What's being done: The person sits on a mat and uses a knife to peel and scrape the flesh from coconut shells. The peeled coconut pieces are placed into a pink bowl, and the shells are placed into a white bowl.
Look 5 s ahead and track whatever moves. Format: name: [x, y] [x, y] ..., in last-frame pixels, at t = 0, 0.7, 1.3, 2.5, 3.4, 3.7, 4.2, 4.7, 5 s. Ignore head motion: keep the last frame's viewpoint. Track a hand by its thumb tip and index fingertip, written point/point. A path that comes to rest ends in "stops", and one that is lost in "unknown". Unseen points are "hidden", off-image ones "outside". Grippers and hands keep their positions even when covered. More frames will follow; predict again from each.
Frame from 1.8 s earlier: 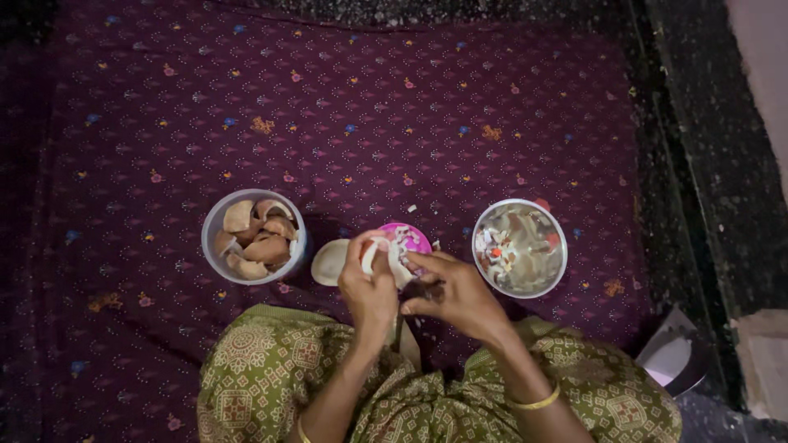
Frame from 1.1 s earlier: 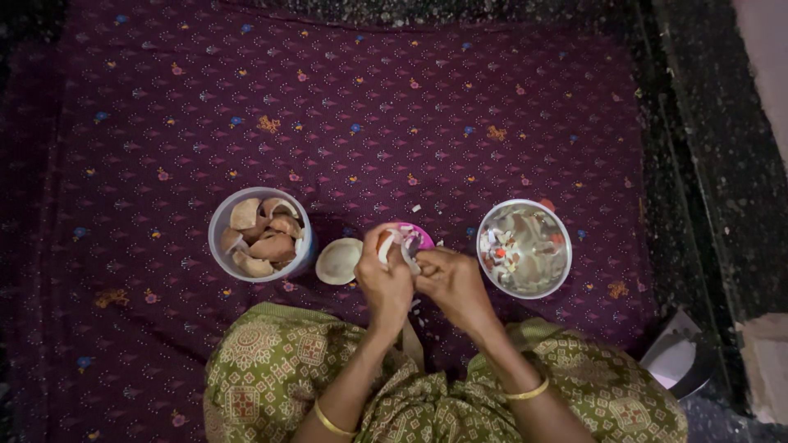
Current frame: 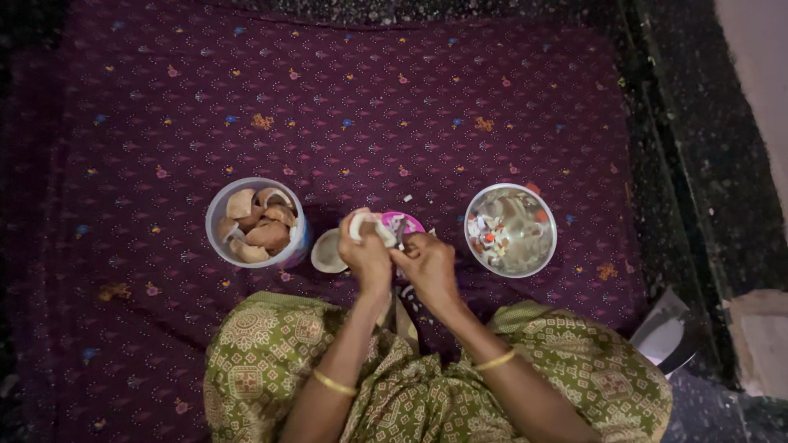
white coconut piece: [372, 228] [392, 248] [381, 236] [393, 245] [384, 229] [361, 221] [391, 239] [372, 229] [393, 245]
left hand: [368, 223]/[368, 210] [387, 242]/[393, 228] [374, 227]/[374, 216] [384, 234]/[387, 218] [379, 225]/[379, 207] [356, 207]/[351, 195] [383, 229]/[384, 211] [366, 220]/[363, 208] [390, 239]/[391, 221]
right hand: [393, 253]/[408, 253] [407, 282]/[402, 244] [397, 264]/[404, 254] [404, 280]/[399, 249] [402, 259]/[401, 245] [386, 258]/[401, 249] [407, 264]/[399, 246] [388, 253]/[397, 247] [407, 280]/[402, 240]

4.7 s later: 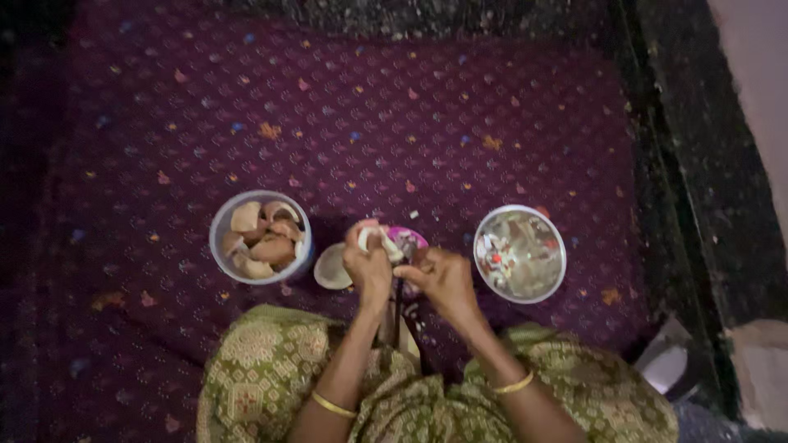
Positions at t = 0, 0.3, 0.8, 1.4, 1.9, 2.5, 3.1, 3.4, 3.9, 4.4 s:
white coconut piece: [380, 242] [403, 262] [386, 253] [400, 268] [413, 280] [403, 259] [396, 247] [411, 259] [393, 251] [413, 260]
left hand: [374, 233]/[372, 221] [401, 255]/[402, 238] [376, 238]/[375, 225] [381, 246]/[378, 238] [409, 267]/[406, 257] [397, 244]/[391, 240] [384, 224]/[384, 228] [400, 238]/[397, 240] [383, 229]/[375, 234] [400, 234]/[399, 234]
right hand: [396, 269]/[406, 262] [416, 298]/[413, 256] [399, 277]/[413, 276] [410, 286]/[412, 265] [425, 275]/[416, 262] [413, 279]/[410, 261] [399, 271]/[407, 252] [415, 273]/[414, 255] [403, 272]/[411, 264] [415, 274]/[411, 257]

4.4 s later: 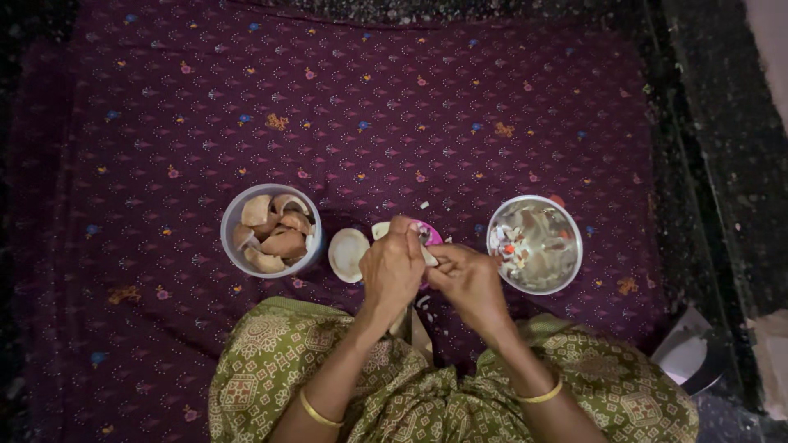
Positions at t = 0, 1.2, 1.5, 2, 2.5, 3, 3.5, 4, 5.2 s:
white coconut piece: [425, 253] [419, 249] [423, 248] [412, 245] [403, 234] [417, 252] [415, 240] [402, 239] [402, 239]
left hand: [411, 227]/[410, 227] [402, 224]/[408, 225] [406, 224]/[408, 223] [402, 226]/[412, 234] [388, 230]/[394, 227] [404, 237]/[410, 237] [397, 226]/[401, 227] [385, 229]/[394, 229] [387, 217]/[395, 219]
right hand: [426, 268]/[422, 250] [421, 258]/[421, 246] [424, 258]/[424, 250] [413, 258]/[422, 249] [410, 253]/[428, 253] [423, 267]/[424, 243] [424, 254]/[422, 247] [419, 267]/[423, 234] [404, 268]/[412, 244]

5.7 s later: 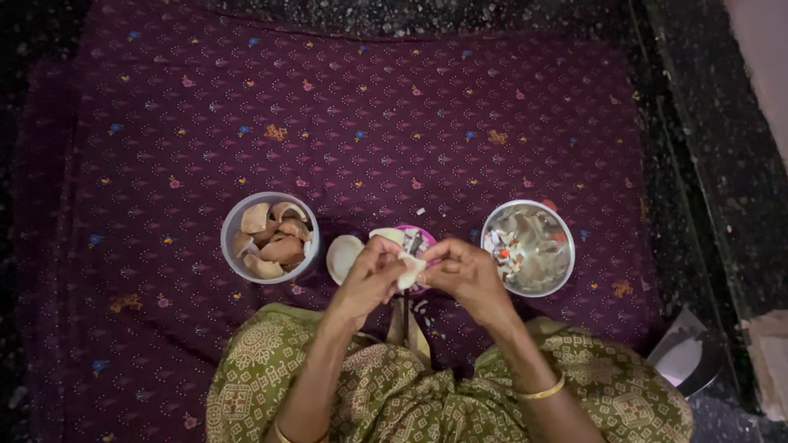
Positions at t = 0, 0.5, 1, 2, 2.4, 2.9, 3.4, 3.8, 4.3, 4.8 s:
white coconut piece: [410, 269] [417, 255] [402, 245] [415, 256] [415, 252] [412, 252] [405, 241] [417, 263] [418, 254] [398, 249]
left hand: [405, 265]/[402, 254] [406, 251]/[407, 252] [396, 242]/[400, 240] [405, 236]/[408, 239] [406, 225]/[405, 234] [399, 235]/[401, 241] [392, 212]/[389, 223] [403, 231]/[402, 239] [402, 226]/[399, 232] [384, 225]/[390, 237]
right hand: [424, 274]/[422, 259] [428, 271]/[427, 237] [403, 256]/[406, 234] [432, 267]/[419, 249] [419, 264]/[422, 251] [419, 272]/[421, 236] [409, 269]/[416, 245] [423, 283]/[420, 238] [422, 273]/[420, 246] [413, 280]/[419, 231]

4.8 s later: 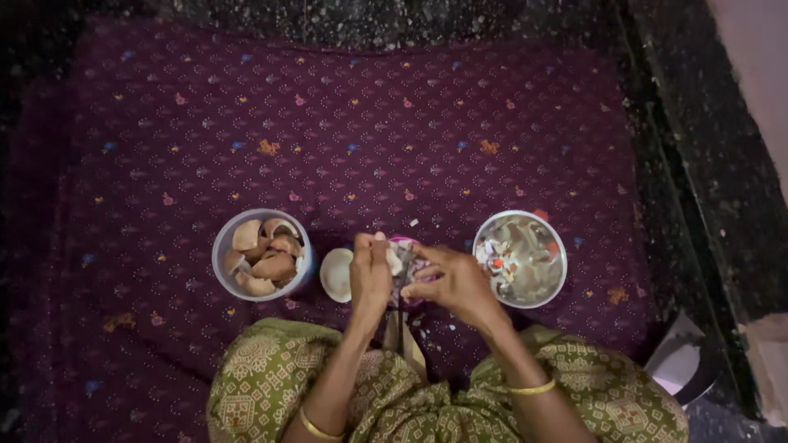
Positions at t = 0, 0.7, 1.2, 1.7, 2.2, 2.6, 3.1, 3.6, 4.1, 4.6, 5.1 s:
white coconut piece: [393, 260] [408, 264] [402, 254] [401, 270] [417, 277] [407, 263] [404, 262] [403, 262] [397, 253] [408, 268] [403, 259]
left hand: [379, 236]/[385, 248] [391, 239]/[388, 245] [385, 228]/[386, 235] [388, 249]/[392, 253] [403, 245]/[404, 255] [392, 235]/[390, 244] [385, 235]/[387, 248] [387, 231]/[383, 242] [380, 229]/[385, 243] [401, 250]/[392, 247] [386, 236]/[385, 242]
right hand: [406, 292]/[412, 242] [413, 283]/[410, 258] [407, 269]/[406, 250] [413, 301]/[414, 245] [422, 302]/[415, 259] [412, 281]/[408, 257] [414, 287]/[416, 257] [409, 277]/[408, 269] [399, 271]/[407, 262] [413, 283]/[411, 265] [403, 270]/[407, 263]

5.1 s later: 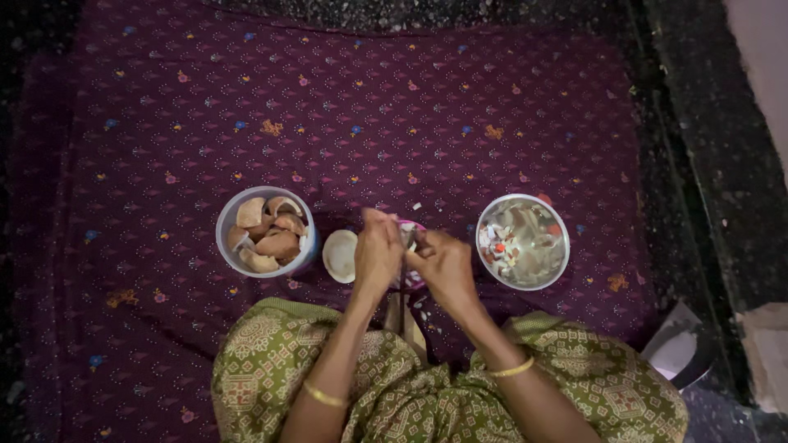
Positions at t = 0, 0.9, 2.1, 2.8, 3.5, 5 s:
left hand: [388, 222]/[387, 228] [403, 231]/[395, 235] [403, 246]/[410, 243] [382, 227]/[386, 230] [381, 233]/[385, 234] [378, 224]/[388, 226]
right hand: [405, 255]/[409, 248] [417, 264]/[413, 247] [416, 269]/[411, 247] [401, 256]/[407, 249] [400, 260]/[415, 256] [402, 280]/[407, 258]

